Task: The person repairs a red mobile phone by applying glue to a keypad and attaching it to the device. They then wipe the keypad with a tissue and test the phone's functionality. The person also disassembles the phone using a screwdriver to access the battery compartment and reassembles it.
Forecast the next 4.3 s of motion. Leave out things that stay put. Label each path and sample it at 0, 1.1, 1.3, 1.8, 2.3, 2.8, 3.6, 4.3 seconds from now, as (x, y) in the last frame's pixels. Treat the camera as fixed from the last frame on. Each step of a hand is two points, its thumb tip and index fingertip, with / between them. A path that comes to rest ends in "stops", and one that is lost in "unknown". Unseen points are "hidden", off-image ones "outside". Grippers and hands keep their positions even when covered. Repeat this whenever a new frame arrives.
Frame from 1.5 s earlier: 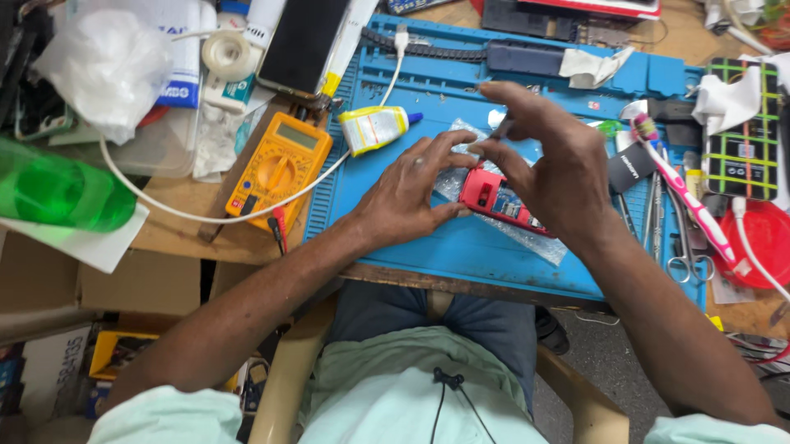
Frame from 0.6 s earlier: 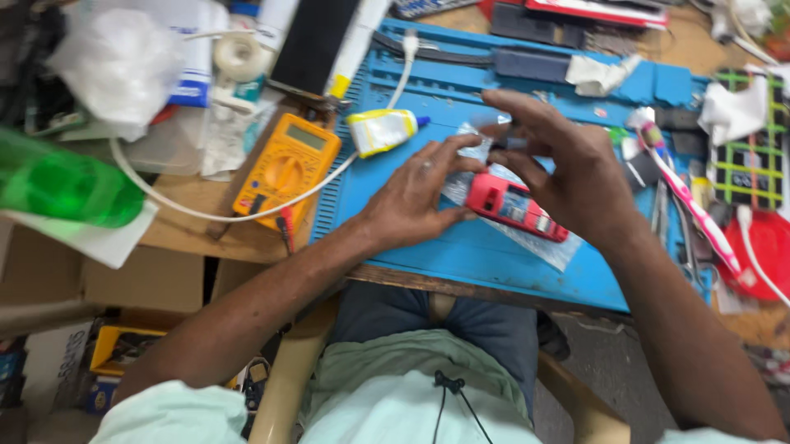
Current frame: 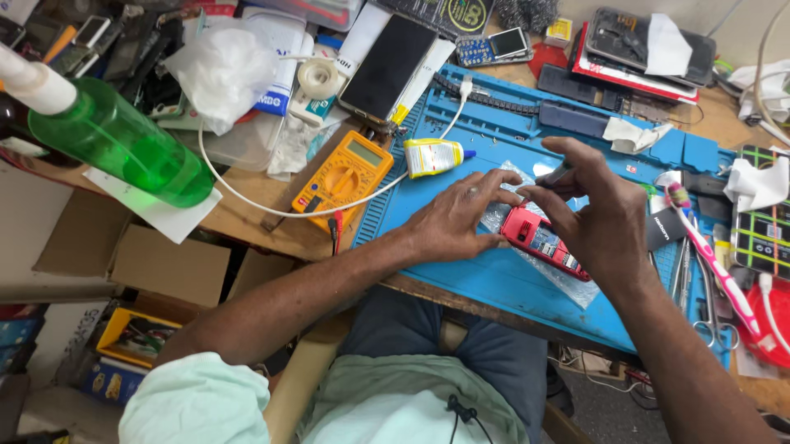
precision screwdriver: (552, 176) (590, 137) (671, 214) (662, 238) (657, 239) (656, 240) (673, 242) (658, 247)
left hand: (503, 249)/(519, 189) (501, 262)/(524, 215) (499, 254)/(527, 214) (466, 173)/(465, 126) (350, 119)/(362, 42) (362, 118)/(378, 46) (499, 241)/(527, 167) (514, 260)/(541, 198)
right hand: (535, 200)/(555, 148) (568, 155)/(630, 114) (637, 209)/(727, 187) (647, 240)/(651, 230) (646, 238)/(649, 233) (645, 238)/(647, 232) (649, 248)/(744, 237) (628, 245)/(709, 230)

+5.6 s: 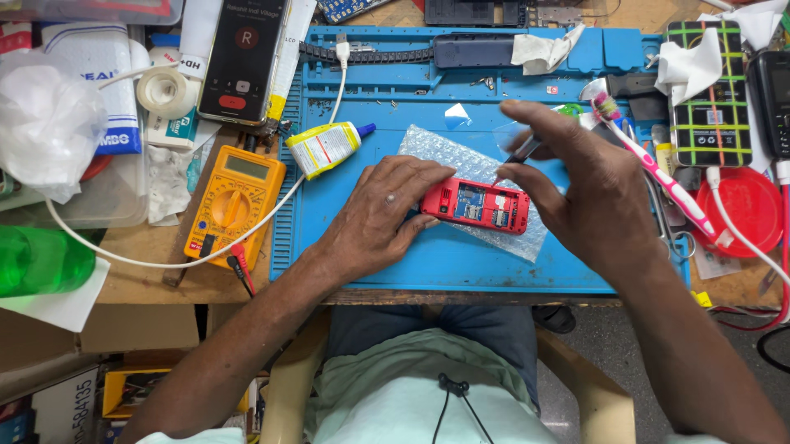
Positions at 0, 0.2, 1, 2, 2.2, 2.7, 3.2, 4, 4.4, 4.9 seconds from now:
precision screwdriver: (521, 152) (522, 160) (521, 153) (536, 152) (528, 154) (615, 103) (400, 45) (608, 159) (611, 220) (610, 222)
left hand: (436, 225)/(449, 166) (436, 226)/(455, 175) (433, 230)/(454, 184) (437, 217)/(453, 183) (439, 219)/(453, 184) (429, 219)/(447, 184) (433, 216)/(446, 183) (435, 207)/(448, 166) stops
right hand: (499, 173)/(513, 101) (492, 167)/(513, 104) (507, 176)/(502, 119) (508, 173)/(532, 106) (507, 176)/(522, 113) (544, 114)/(632, 26) (394, 58)/outside (577, 160)/(677, 109) (590, 220)/(681, 199) (593, 221)/(678, 200)

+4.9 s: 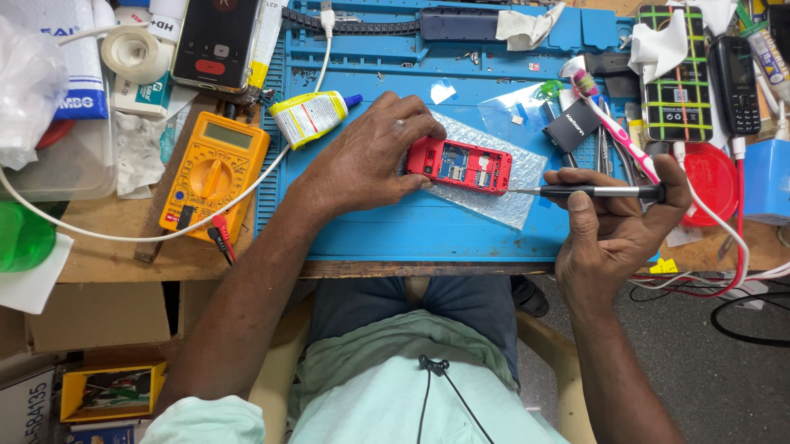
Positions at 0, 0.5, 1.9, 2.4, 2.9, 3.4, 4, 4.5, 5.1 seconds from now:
red mobile phone: (459, 165) (458, 166) (459, 169) (461, 165) (458, 161) (452, 172) (457, 179) (456, 181) (465, 174)
precision screwdriver: (592, 191) (587, 198) (548, 182) (539, 184) (532, 186) (498, 34) (403, 21) (487, 22) (608, 160)
right hand: (576, 191)/(656, 167) (567, 196)/(636, 175) (526, 206)/(563, 167) (523, 195)/(555, 147) (513, 196)/(550, 149) (474, 46)/outside (394, 34)/outside (472, 36)/outside (597, 158)/(673, 128)

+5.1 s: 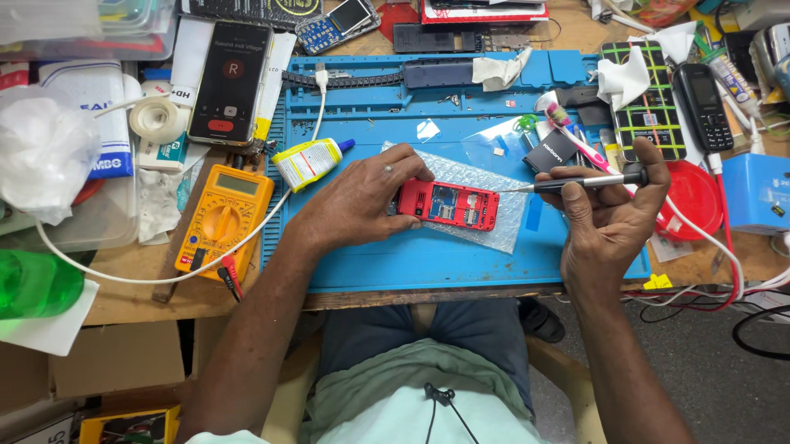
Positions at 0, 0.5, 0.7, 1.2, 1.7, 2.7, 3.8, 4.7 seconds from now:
precision screwdriver: (580, 183) (573, 182) (574, 183) (547, 184) (522, 161) (518, 162) (542, 163) (444, 79)
right hand: (570, 181)/(635, 150) (560, 182)/(622, 150) (560, 183)/(620, 153) (527, 188)/(569, 146) (502, 169)/(522, 109) (509, 176)/(523, 122) (520, 183)/(550, 123) (427, 89)/(454, 20)

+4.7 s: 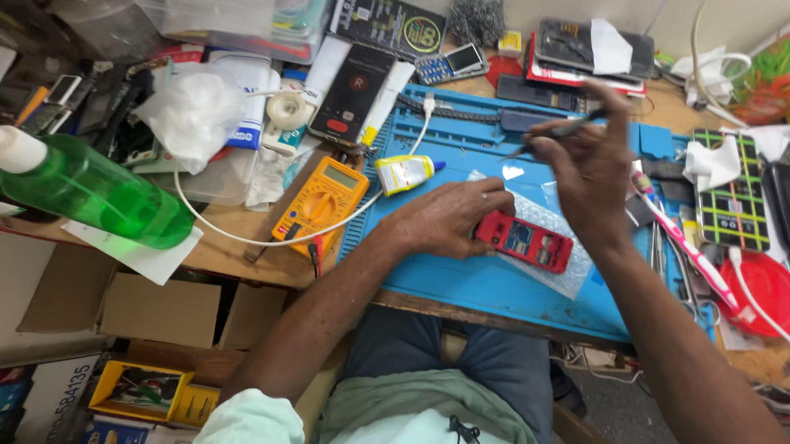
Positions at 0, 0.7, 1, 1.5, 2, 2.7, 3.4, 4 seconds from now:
precision screwdriver: (559, 132) (517, 105) (612, 173) (614, 254) (614, 255) (588, 262) (572, 255) (568, 248)
right hand: (539, 137)/(585, 87) (503, 114)/(533, 61) (588, 180)/(647, 144) (596, 255)/(657, 229) (599, 251)/(656, 229) (568, 268)/(612, 241) (547, 260)/(579, 230) (547, 258)/(559, 236)

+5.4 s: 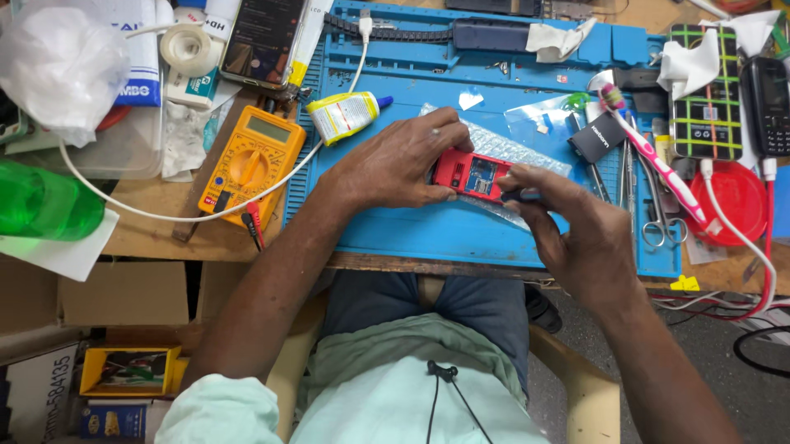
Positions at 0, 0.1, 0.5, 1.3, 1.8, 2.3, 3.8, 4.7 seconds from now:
red mobile phone: (484, 178) (480, 179) (483, 174) (479, 148) (479, 61) (492, 121) (498, 128) (508, 128)
precision screwdriver: (523, 195) (529, 191) (538, 194) (683, 145) (663, 150) (643, 154) stops
black phone battery: (597, 138) (597, 138) (597, 138) (597, 138) (645, 125) (551, 190) (496, 137) (506, 143)
left hand: (448, 199)/(461, 152) (448, 199)/(461, 153) (449, 198)/(460, 148) (449, 168)/(476, 107) (474, 33)/(476, 6) (488, 79)/(498, 75) (496, 82)/(503, 71) (514, 130)/(514, 77)
right hand: (509, 209)/(519, 170) (499, 194)/(538, 152) (501, 201)/(544, 160) (649, 143)/(677, 101) (656, 122)/(659, 101) (558, 206)/(567, 168) (508, 137)/(512, 108) (513, 139)/(522, 104)

